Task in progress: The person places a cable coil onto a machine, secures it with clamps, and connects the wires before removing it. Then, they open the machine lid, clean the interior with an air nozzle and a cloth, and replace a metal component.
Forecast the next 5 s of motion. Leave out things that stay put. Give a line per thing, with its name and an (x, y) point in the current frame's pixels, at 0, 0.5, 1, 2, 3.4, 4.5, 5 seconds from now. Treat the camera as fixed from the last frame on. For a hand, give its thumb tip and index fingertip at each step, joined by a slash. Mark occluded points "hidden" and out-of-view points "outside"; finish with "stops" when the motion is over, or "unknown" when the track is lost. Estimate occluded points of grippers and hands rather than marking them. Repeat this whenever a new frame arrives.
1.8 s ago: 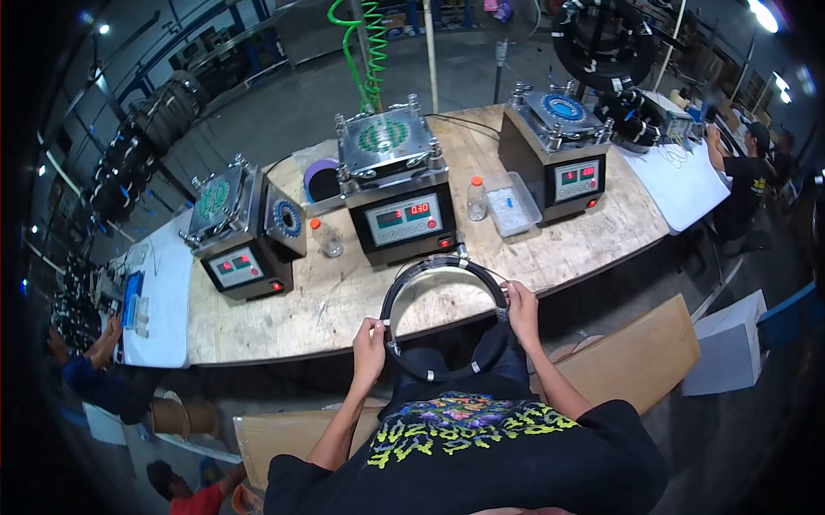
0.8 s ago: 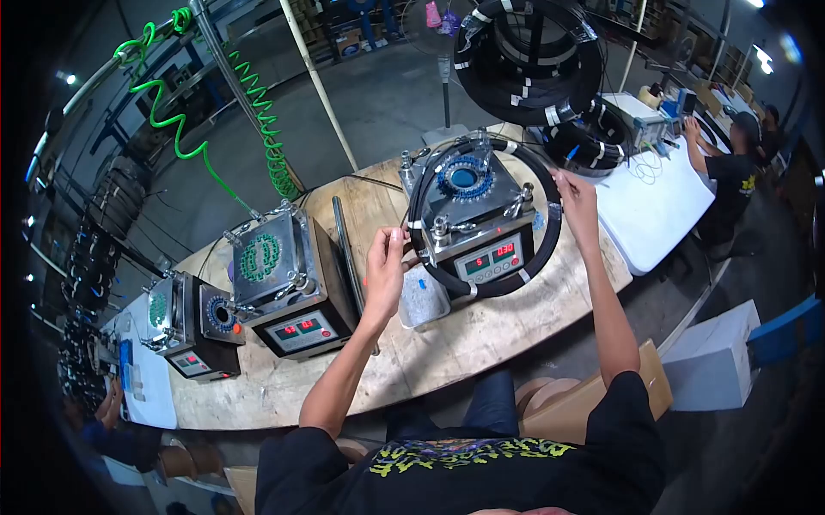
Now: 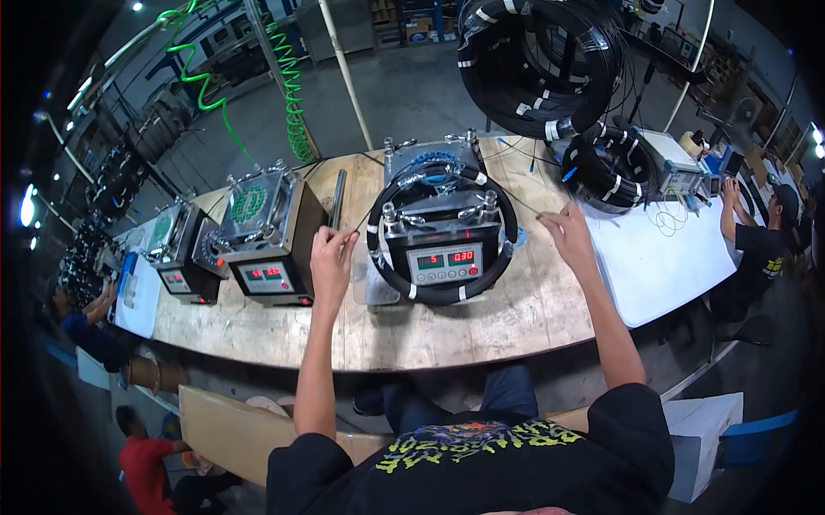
left hand: (354, 235)/(351, 234) (350, 201)/(355, 215) (369, 239)/(371, 259) (367, 206)/(358, 202) (416, 143)/(411, 141) stops
right hand: (548, 219)/(548, 215) (535, 207)/(531, 202) (528, 233)/(528, 244) (507, 201)/(505, 196) (450, 153)/(450, 147) (441, 150)/(437, 147) (446, 153)/(445, 140)

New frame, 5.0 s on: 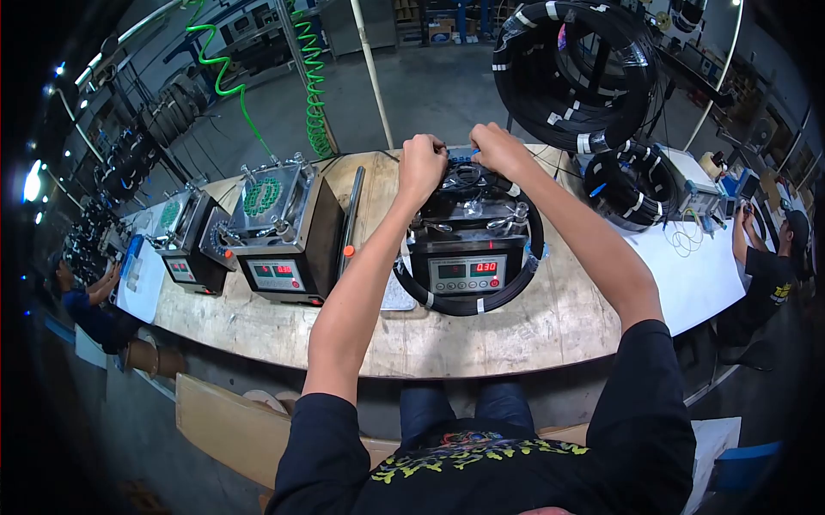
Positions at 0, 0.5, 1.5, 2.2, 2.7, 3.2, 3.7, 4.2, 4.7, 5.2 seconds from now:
left hand: (441, 149)/(441, 148) (444, 151)/(446, 148) (445, 153)/(447, 149) (444, 153)/(451, 154) (449, 153)/(463, 140) (439, 159)/(440, 147) (451, 157)/(438, 152) (450, 184)/(451, 164) (444, 190)/(447, 165) (443, 192)/(446, 166)
right hand: (477, 159)/(476, 145) (471, 143)/(481, 152) (478, 141)/(482, 150) (478, 140)/(482, 149) (481, 137)/(484, 149) (480, 134)/(486, 149) (489, 140)/(491, 142) (477, 145)/(486, 143) (502, 129)/(502, 137) (500, 135)/(504, 144)

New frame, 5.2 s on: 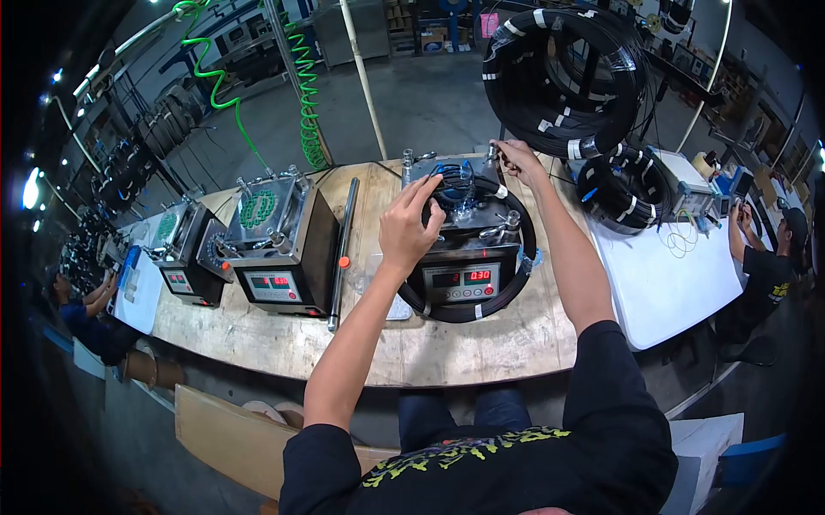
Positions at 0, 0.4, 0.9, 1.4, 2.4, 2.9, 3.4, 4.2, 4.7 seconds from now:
left hand: (434, 202)/(437, 177) (432, 203)/(436, 176) (432, 203)/(436, 177) (413, 154)/(418, 149) (391, 143)/(389, 146) (397, 143)/(387, 140) (401, 145)/(389, 140) (448, 246)/(431, 237) (395, 234)/(388, 233)
right hand: (492, 144)/(495, 153) (497, 136)/(495, 151) (506, 145)/(502, 148) (509, 207)/(505, 188) (508, 207)/(506, 187) (507, 232)/(522, 204) stops

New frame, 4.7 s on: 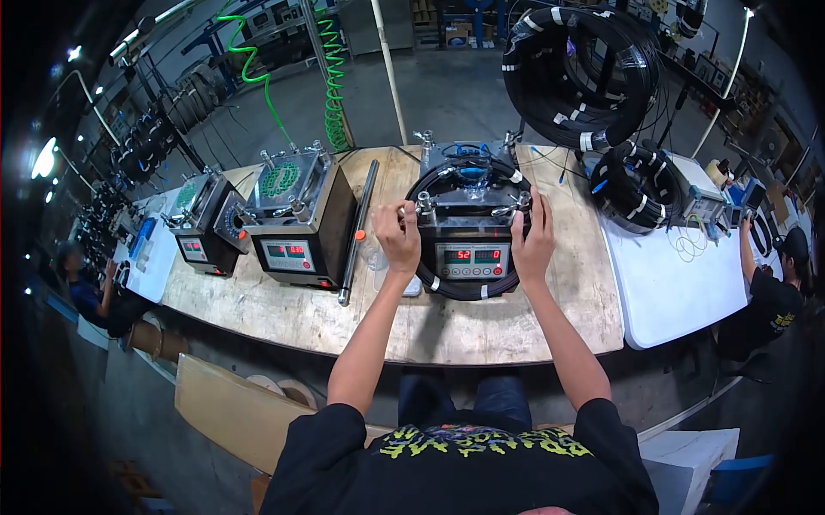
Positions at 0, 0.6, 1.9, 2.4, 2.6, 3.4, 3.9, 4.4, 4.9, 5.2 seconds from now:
left hand: (411, 206)/(405, 206) (413, 220)/(411, 210) (414, 210)/(409, 218) (414, 211)/(411, 218) (413, 212)/(411, 217) (416, 227)/(409, 211) (418, 235)/(404, 212) (419, 233)/(405, 213) (411, 227)/(406, 222) (427, 192)/(405, 200)
right hand: (520, 214)/(535, 189) (520, 215)/(536, 189) (541, 217)/(544, 210) (543, 215)/(546, 204) (547, 212)/(550, 199) (538, 220)/(554, 200) (495, 271)/(498, 255) (492, 269)/(498, 256) (535, 218)/(542, 216) (536, 157)/(532, 151)

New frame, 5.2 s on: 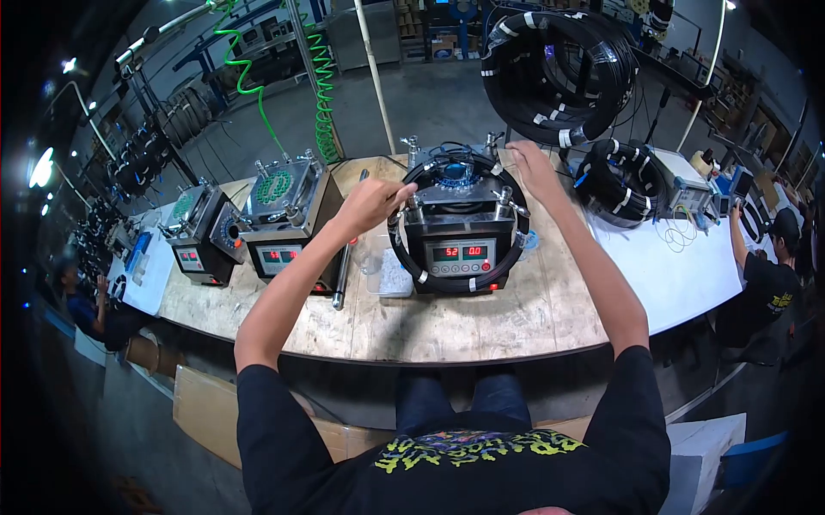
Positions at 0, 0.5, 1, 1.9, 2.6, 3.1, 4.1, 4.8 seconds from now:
left hand: (413, 190)/(392, 199) (405, 131)/(408, 148) (406, 139)/(409, 148) (423, 157)/(422, 155) (400, 177)/(404, 195) (389, 210)/(398, 218) (382, 193)/(395, 206) (408, 166)/(415, 161)
right hand: (515, 153)/(512, 149) (497, 133)/(494, 132) (499, 131)/(501, 128) (494, 164)/(498, 158) (518, 183)/(512, 196) (521, 205)/(517, 208) (525, 178)/(512, 184) (503, 163)/(495, 159)

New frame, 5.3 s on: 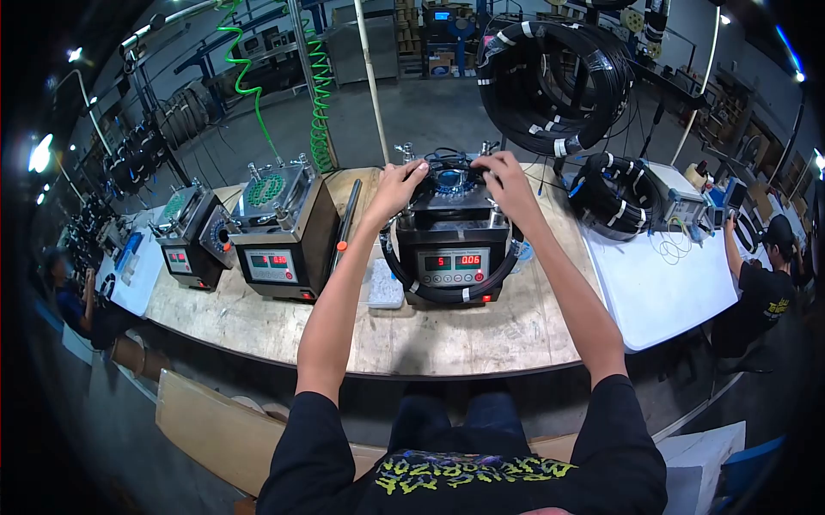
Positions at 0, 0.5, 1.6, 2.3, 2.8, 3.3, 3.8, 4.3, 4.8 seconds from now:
left hand: (424, 167)/(417, 160) (422, 168)/(421, 150) (456, 166)/(436, 154) (453, 163)/(432, 158) (454, 159)/(431, 160) (454, 165)/(432, 164) (451, 160)/(433, 145) (415, 190)/(413, 166) (391, 226)/(381, 203)
right hand: (483, 178)/(474, 164) (460, 181)/(458, 171) (475, 154)/(476, 156) (471, 151)/(473, 154) (462, 154)/(470, 153) (464, 151)/(469, 153) (466, 176)/(461, 153) (494, 181)/(489, 161) (533, 188)/(510, 182)

